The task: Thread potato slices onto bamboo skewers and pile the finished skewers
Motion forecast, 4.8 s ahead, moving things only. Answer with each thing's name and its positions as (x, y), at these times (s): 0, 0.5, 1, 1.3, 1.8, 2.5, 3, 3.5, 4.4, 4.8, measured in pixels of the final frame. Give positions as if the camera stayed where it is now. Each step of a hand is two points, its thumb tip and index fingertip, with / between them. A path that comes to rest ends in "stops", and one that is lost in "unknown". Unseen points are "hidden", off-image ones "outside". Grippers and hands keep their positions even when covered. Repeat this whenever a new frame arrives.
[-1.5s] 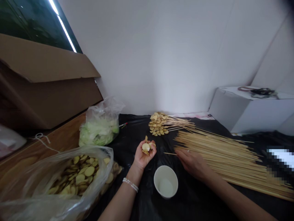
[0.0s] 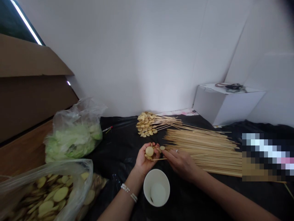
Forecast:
bamboo skewer: (165, 159) (171, 155) (167, 155) (170, 155) (166, 163) (171, 152) (172, 147) (166, 147) stops
handful of potato slices: (150, 153) (150, 152) (149, 154) (150, 154) (152, 154) (156, 153) (158, 155) (150, 150) (152, 151) (153, 152)
round potato slice: (149, 151) (148, 150) (148, 151) (149, 152) (151, 152) (160, 149) (161, 146) (151, 141) (153, 142) (154, 144)
left hand: (151, 145)/(152, 144) (151, 144)/(151, 144) (149, 144)/(150, 142) (151, 143)/(154, 142) (150, 142)/(157, 141) (152, 141)/(157, 144) (162, 148)/(160, 147) (151, 142)/(151, 141) (154, 143)/(153, 142) (156, 144)/(155, 144)
right hand: (169, 157)/(162, 151) (172, 153)/(164, 146) (167, 151)/(167, 152) (169, 150)/(167, 149) (162, 158)/(158, 154) (165, 152)/(165, 154) (166, 148)/(168, 148) (172, 151)/(168, 150) (173, 152)/(168, 150) (173, 154)/(168, 153)

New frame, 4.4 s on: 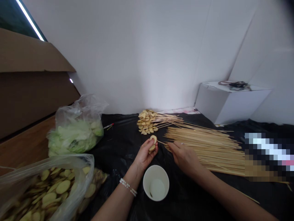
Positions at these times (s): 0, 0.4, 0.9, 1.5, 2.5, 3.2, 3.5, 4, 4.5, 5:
left hand: (154, 140)/(154, 139) (157, 141)/(155, 140) (156, 140)/(156, 140) (158, 140)/(157, 141) (159, 141)/(159, 142) (157, 140)/(157, 141) (156, 139)/(155, 140) (156, 139)/(156, 140) (157, 140)/(157, 141) (158, 140)/(158, 142)
right hand: (173, 149)/(168, 147) (174, 151)/(168, 150) (174, 148)/(172, 151) (175, 151)/(172, 153) (170, 150)/(171, 156) (171, 149)/(171, 154) (174, 150)/(171, 152) (172, 149)/(171, 152) (171, 148)/(171, 155) (170, 149)/(170, 157)

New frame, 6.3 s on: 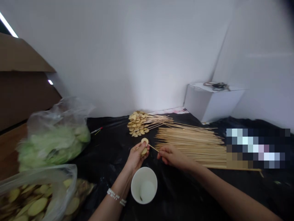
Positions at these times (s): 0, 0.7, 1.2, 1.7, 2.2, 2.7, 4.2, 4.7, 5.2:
handful of potato slices: (144, 151) (144, 150) (143, 150) (143, 148) (143, 149) (143, 149) (148, 153) (150, 156) (150, 155)
round potato slice: (145, 142) (145, 141) (144, 140) (143, 139) (143, 140) (143, 140) (149, 144) stops
left hand: (147, 142)/(147, 143) (146, 143)/(147, 141) (147, 143)/(147, 141) (146, 142)/(146, 140) (146, 142)/(146, 140) (146, 142)/(146, 140) (152, 145)/(152, 145) stops
right hand: (160, 152)/(159, 160) (161, 150)/(161, 156) (161, 151)/(160, 154) (162, 152)/(160, 153) (161, 152)/(159, 151) (160, 150)/(159, 152) (159, 150)/(158, 159) stops

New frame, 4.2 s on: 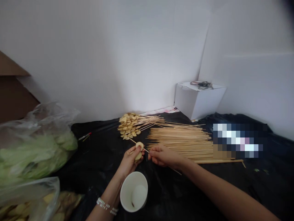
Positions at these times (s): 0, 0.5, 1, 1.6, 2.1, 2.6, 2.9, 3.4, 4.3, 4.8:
bamboo skewer: (148, 152) (148, 151) (148, 150) (150, 145) (149, 149) (150, 145) (151, 147) (151, 148) (154, 145) (152, 148)
handful of potato slices: (138, 156) (141, 158) (140, 157) (137, 155) (139, 156) (140, 156) (140, 160) (131, 154) (130, 155) (135, 156)
round potato slice: (140, 146) (142, 148) (142, 147) (143, 141) (144, 145) (145, 142) (145, 144) (146, 145) (149, 142) (146, 144)
wedge-shaped potato slice: hidden hidden hidden hidden hidden hidden hidden hidden (125, 149) (131, 152)
left hand: (142, 147)/(143, 147) (144, 148)/(146, 149) (143, 148)/(144, 148) (137, 143)/(142, 145) (137, 147)/(144, 142) (139, 148)/(145, 146) (144, 150)/(145, 149) (132, 146)/(131, 144) (135, 147)/(138, 143) (129, 144)/(141, 145)
right hand: (150, 151)/(149, 160) (149, 151)/(150, 159) (150, 151)/(150, 158) (150, 146)/(151, 152) (146, 156)/(144, 154) (148, 148)/(149, 153) (147, 148)/(152, 155) (151, 147)/(151, 151) (152, 146)/(152, 149) (149, 148)/(150, 153)

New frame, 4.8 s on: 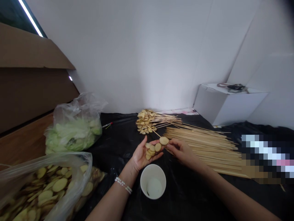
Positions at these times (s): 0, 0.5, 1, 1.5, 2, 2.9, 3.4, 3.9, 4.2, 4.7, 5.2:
handful of potato slices: (152, 150) (152, 149) (149, 152) (148, 150) (147, 150) (147, 150) (146, 149) (144, 148) (143, 147) stops
wedge-shaped potato slice: (148, 145) (146, 144) (148, 142) (150, 140) (151, 138) (151, 140) (149, 139) (146, 134) stops
left hand: (147, 137)/(158, 140) (145, 138)/(154, 139) (148, 137)/(155, 142) (152, 142)/(153, 136) (150, 139)/(150, 136) (151, 140)/(150, 138) (149, 140)/(147, 138) (146, 138)/(146, 134) (145, 138)/(144, 135) stops

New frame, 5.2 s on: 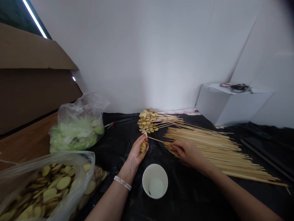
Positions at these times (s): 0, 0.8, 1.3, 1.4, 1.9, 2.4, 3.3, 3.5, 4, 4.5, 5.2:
bamboo skewer: (172, 145) (171, 146) (170, 148) (170, 148) (170, 150) (170, 149) (169, 149) (169, 147) (169, 149) stops
round potato slice: (168, 144) (167, 145) (165, 146) (165, 146) (165, 148) (165, 147) (163, 147) (164, 145) (163, 146) stops

